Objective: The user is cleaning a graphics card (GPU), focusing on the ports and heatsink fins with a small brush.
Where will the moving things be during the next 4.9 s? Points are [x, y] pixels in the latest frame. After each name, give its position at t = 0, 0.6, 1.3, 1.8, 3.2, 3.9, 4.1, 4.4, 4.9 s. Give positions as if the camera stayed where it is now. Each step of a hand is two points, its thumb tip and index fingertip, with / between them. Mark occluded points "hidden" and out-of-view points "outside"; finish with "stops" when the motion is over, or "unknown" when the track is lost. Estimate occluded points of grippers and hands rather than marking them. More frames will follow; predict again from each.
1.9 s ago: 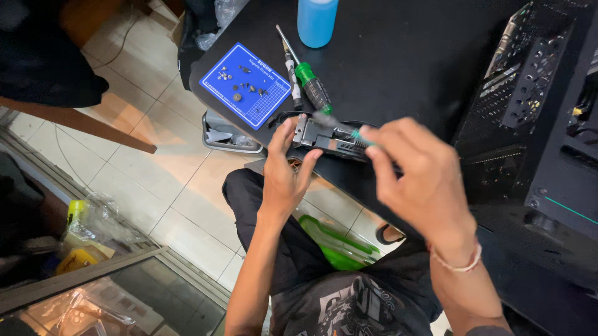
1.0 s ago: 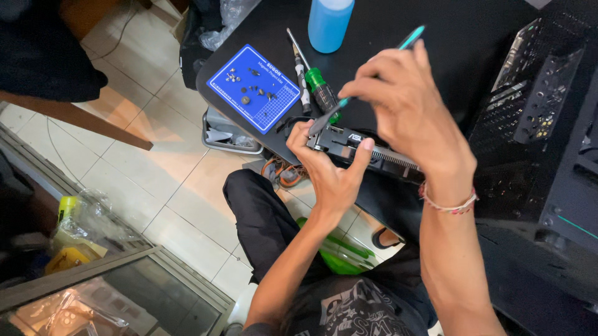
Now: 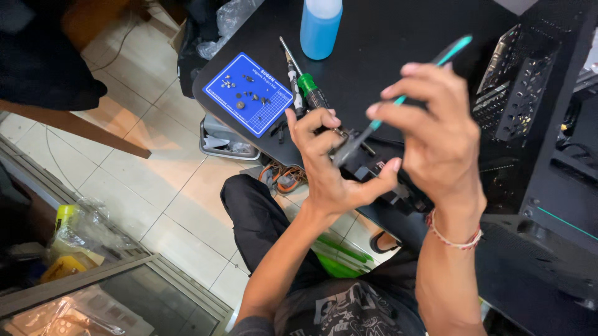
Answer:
black ASUS dual-fan graphics card: [381, 175] [386, 175] [381, 178] [369, 167] [368, 162] [365, 171] [364, 174] [364, 180] [365, 182]
teal and black toothbrush: [386, 114] [405, 115] [422, 123] [400, 157] [406, 152] [418, 151] [408, 161] [389, 177] [396, 170]
left hand: [397, 170]/[342, 147] [409, 177]/[356, 151] [397, 174]/[342, 155] [388, 169]/[323, 147] [386, 162]/[322, 143] [384, 181]/[320, 149] [381, 188]/[316, 155] [382, 193]/[318, 166] [387, 205]/[321, 175]
right hand: [412, 111]/[375, 117] [435, 119]/[389, 123] [446, 118]/[419, 119] [419, 164]/[406, 155] [419, 164]/[407, 152] [423, 160]/[421, 147] [417, 172]/[411, 160] [399, 185]/[390, 177] [407, 179]/[400, 169]

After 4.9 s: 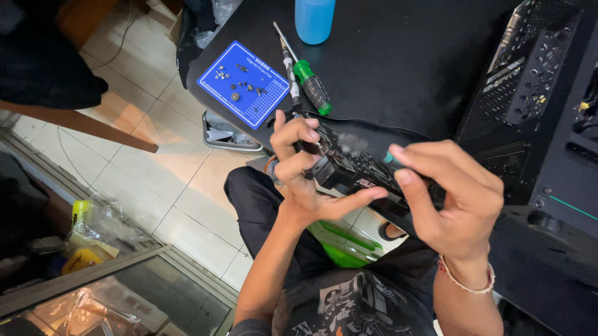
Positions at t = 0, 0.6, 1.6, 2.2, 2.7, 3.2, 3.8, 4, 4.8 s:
black ASUS dual-fan graphics card: [359, 174] [332, 156] [348, 148] [352, 177] [352, 177] [354, 173] [358, 175] stops
teal and black toothbrush: [392, 160] [402, 180] [414, 189] [407, 194] [399, 182] [392, 172] [371, 178] [382, 176] [373, 174]
left hand: [384, 197]/[312, 168] [339, 154]/[276, 140] [286, 154]/[270, 130] [305, 190]/[279, 158] [321, 199]/[285, 159] [331, 207]/[289, 159] [325, 200]/[324, 182] [326, 202]/[320, 181] [327, 202]/[322, 177]
right hand: [403, 169]/[397, 159] [413, 195]/[403, 182] [391, 176]/[428, 148] [395, 186]/[420, 169] [391, 180]/[416, 167] [395, 187]/[403, 167] [384, 191]/[377, 178] [395, 187]/[386, 176] [384, 187]/[374, 173]

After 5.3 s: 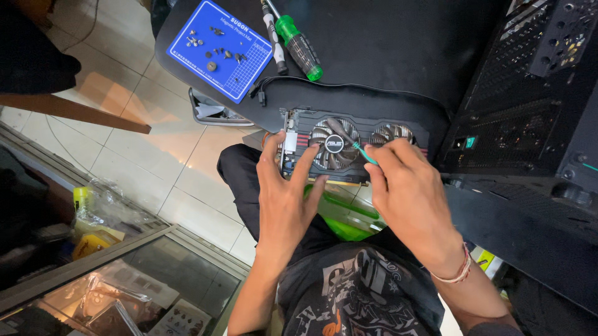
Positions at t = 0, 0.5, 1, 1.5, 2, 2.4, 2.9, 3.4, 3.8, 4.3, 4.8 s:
teal and black toothbrush: [368, 157] [371, 153] [387, 152] [381, 151] [363, 145] [377, 136] [356, 143] [385, 160] [363, 141] [383, 165] [381, 172]
right hand: [371, 172]/[368, 155] [377, 165]/[371, 150] [396, 166]/[389, 151] [391, 166]/[385, 150] [375, 159]/[365, 144] [396, 146]/[383, 133] [371, 155]/[358, 140] [394, 176]/[389, 159] [373, 154]/[362, 139] [398, 179]/[384, 163] [395, 187]/[382, 170]

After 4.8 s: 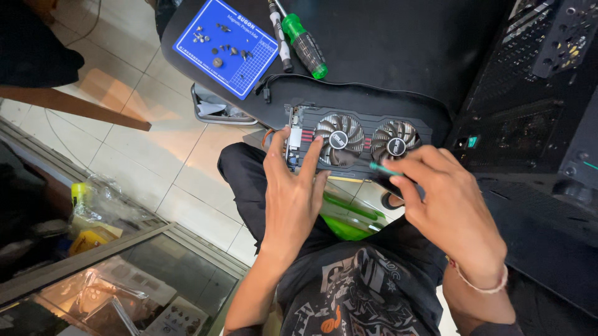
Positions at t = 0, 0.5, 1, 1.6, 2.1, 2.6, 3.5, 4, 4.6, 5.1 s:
black ASUS dual-fan graphics card: [361, 144] [359, 143] [359, 142] [361, 141] [366, 137] [366, 132] [370, 125] [369, 119] [357, 133] [355, 133]
teal and black toothbrush: [384, 169] [361, 149] [369, 147] [374, 168] [378, 169] [398, 170] [382, 173] [371, 170] [378, 166] [410, 179]
left hand: [321, 173]/[318, 145] [319, 172]/[318, 147] [319, 173]/[317, 147] [306, 174]/[298, 153] [307, 168]/[298, 152] [312, 162]/[295, 138] [317, 155]/[294, 120] [317, 148]/[297, 114] [298, 165]/[286, 144] [294, 162]/[282, 139]
right hand: [398, 184]/[385, 167] [370, 164]/[362, 151] [379, 164]/[370, 147] [385, 184]/[374, 172] [389, 183]/[381, 165] [414, 183]/[406, 169] [398, 193]/[393, 173] [380, 189]/[378, 172] [410, 188]/[382, 163] [436, 202]/[419, 180]

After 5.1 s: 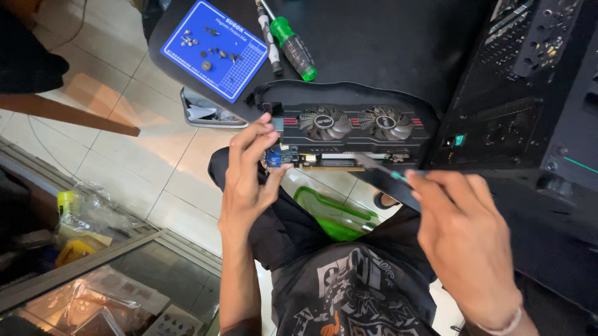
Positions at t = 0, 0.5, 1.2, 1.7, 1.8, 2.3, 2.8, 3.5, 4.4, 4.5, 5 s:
black ASUS dual-fan graphics card: [347, 133] [342, 135] [349, 133] [345, 117] [345, 116] [343, 112] [348, 121] [349, 145] [349, 125] stops
teal and black toothbrush: [402, 177] [455, 196] [335, 174] [331, 175] [344, 162] [341, 169] [396, 149] [397, 171] [377, 166] [380, 166] [405, 183]
left hand: [287, 163]/[274, 140] [279, 165]/[267, 141] [287, 168]/[268, 139] [293, 156]/[260, 121] [304, 153]/[258, 120] [279, 159]/[261, 119] [286, 166]/[271, 126] [269, 188]/[271, 181] [308, 178]/[310, 156] [340, 172]/[340, 148] [359, 163]/[360, 137]
right hand: [427, 200]/[411, 179] [470, 223]/[466, 201] [357, 191]/[342, 174] [345, 191]/[339, 178] [356, 175]/[353, 165] [344, 176]/[348, 168] [399, 164]/[404, 154] [412, 186]/[405, 172] [385, 181]/[384, 172] [386, 180]/[385, 172] [409, 205]/[410, 194]

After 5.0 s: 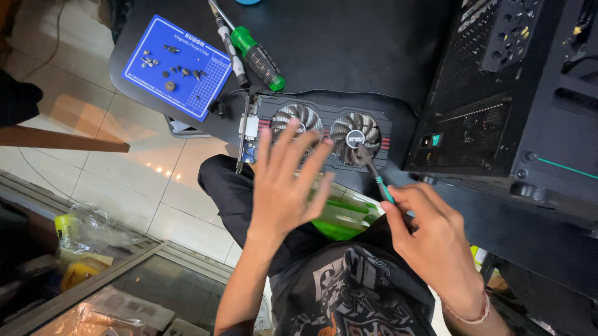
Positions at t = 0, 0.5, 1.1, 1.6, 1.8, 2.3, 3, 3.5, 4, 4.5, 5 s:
teal and black toothbrush: [384, 189] [386, 175] [388, 180] [392, 176] [382, 167] [371, 148] [371, 160] [368, 175] [378, 176] [370, 159] [370, 169]
left hand: [332, 175]/[329, 149] [355, 175]/[347, 155] [352, 175]/[347, 163] [353, 173]/[343, 158] [354, 173]/[343, 156] [361, 169]/[341, 156] [361, 174]/[342, 161] [358, 172]/[340, 160] [292, 165]/[263, 156] [274, 153]/[237, 125] [268, 174]/[217, 147]
right hand: [389, 211]/[390, 200] [391, 196]/[391, 184] [393, 202]/[394, 190] [394, 200]/[395, 179] [385, 190]/[383, 169] [374, 176]/[371, 157] [379, 182]/[373, 169] [377, 196]/[371, 186] [386, 200]/[384, 175] [371, 176]/[371, 158] [375, 191]/[376, 173]

